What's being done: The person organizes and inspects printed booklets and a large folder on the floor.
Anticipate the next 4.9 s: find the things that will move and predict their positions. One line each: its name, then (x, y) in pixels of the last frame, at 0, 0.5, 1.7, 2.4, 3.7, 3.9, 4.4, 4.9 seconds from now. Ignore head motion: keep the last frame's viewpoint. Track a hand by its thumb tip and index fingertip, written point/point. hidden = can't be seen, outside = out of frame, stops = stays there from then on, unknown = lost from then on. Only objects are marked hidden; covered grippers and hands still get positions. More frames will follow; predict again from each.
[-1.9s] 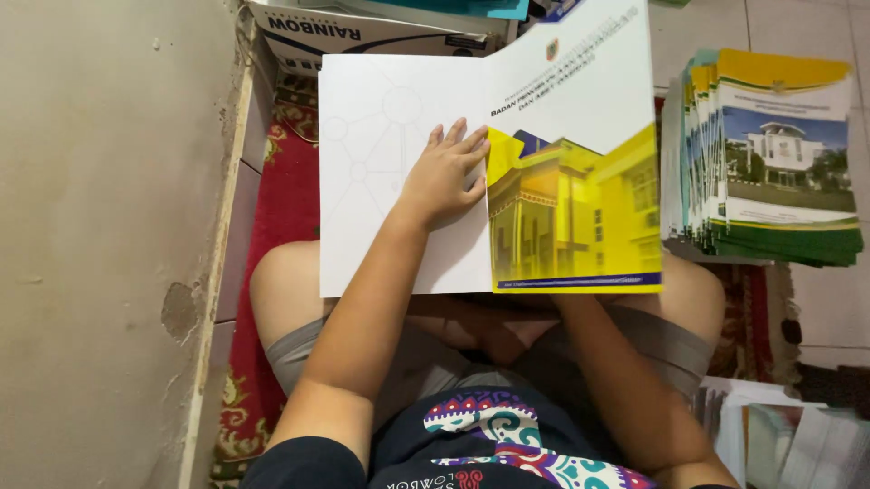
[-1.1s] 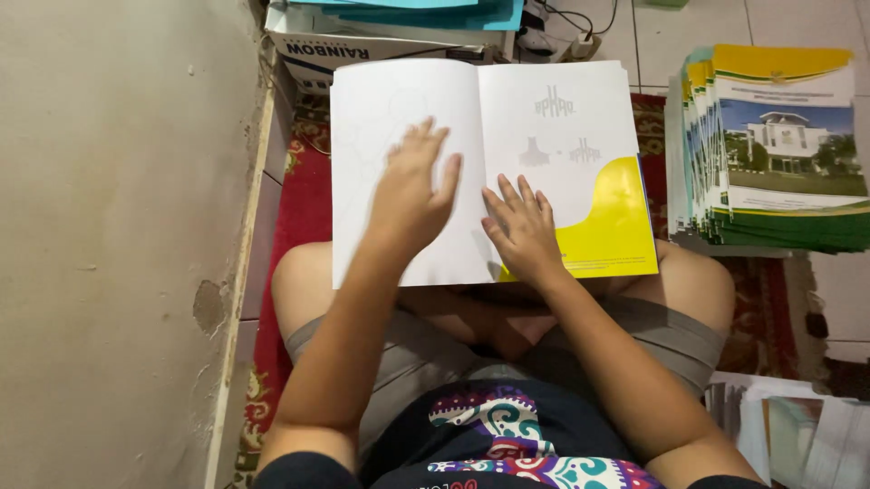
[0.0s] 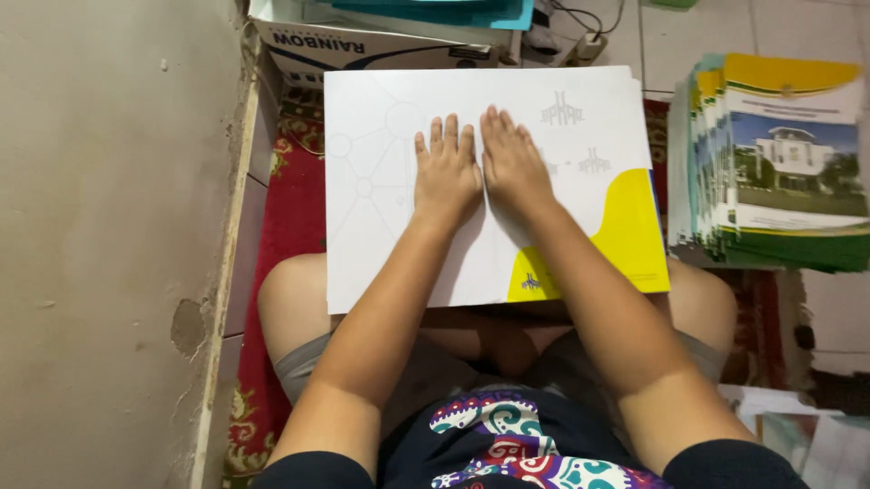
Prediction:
left hand: (473, 164)/(469, 128) (474, 164)/(469, 130) (523, 237)/(514, 199) (528, 84)/(507, 46) (524, 72)/(502, 40) (536, 102)/(516, 62) (536, 258)/(526, 219) (527, 137)/(518, 103)
right hand: (484, 157)/(482, 120) (487, 203)/(483, 165) (541, 200)/(548, 165) stops

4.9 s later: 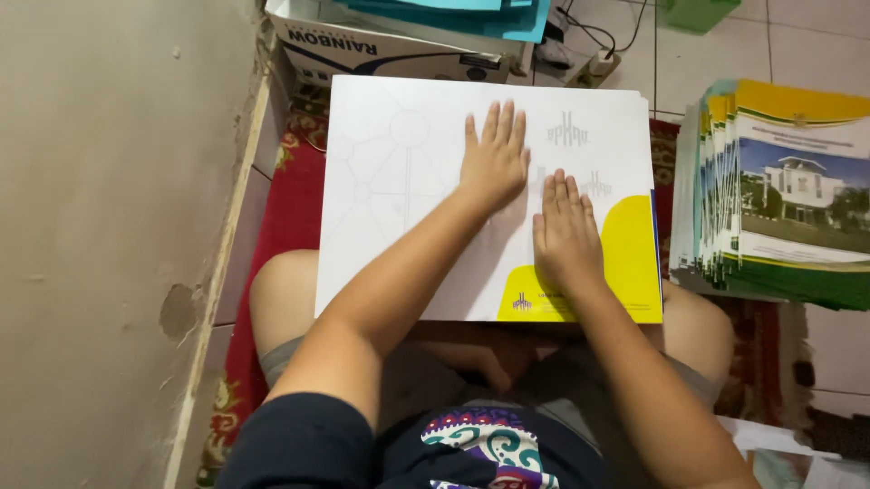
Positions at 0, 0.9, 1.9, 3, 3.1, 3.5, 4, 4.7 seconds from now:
white and yellow folders: (489, 202) (483, 196) (481, 190) (504, 186) (505, 187) (500, 187) (496, 193) (546, 153)
left hand: (528, 149)/(523, 115) (542, 129)/(527, 90) (522, 270)/(522, 229) (524, 172)/(508, 134) (524, 144)/(508, 106) (519, 240)/(535, 206) (331, 186)/(341, 176) (296, 148)/(297, 120)
right hand: (538, 217)/(549, 181) (542, 212)/(551, 174) (542, 209)/(551, 174) (541, 208)/(560, 169) (542, 207)/(561, 169) (547, 208)/(560, 172) (661, 235)/(654, 221) (744, 221)/(758, 210)

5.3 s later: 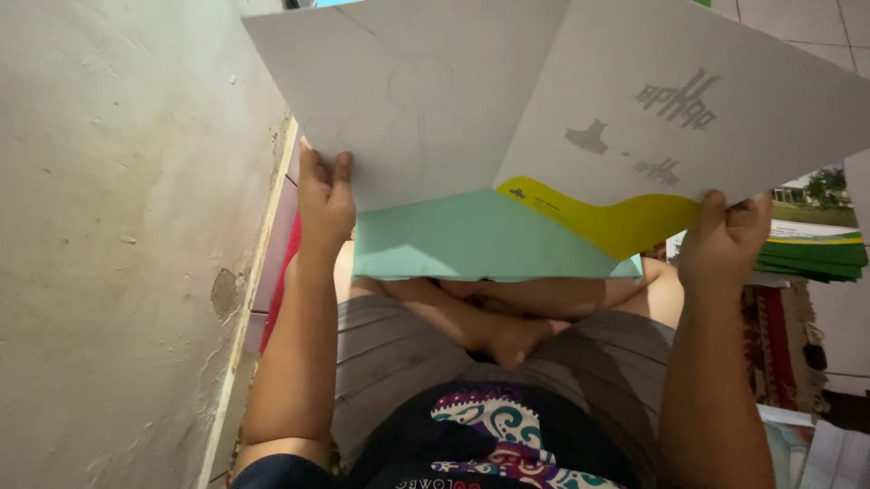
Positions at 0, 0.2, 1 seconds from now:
white and yellow folders: (527, 109) (530, 116) (496, 168)
left hand: (341, 157)/(330, 140) (334, 165)/(325, 154) (355, 210)/(353, 193)
right hand: (719, 195)/(725, 188) (732, 194)/(745, 225) (643, 224)/(641, 214)

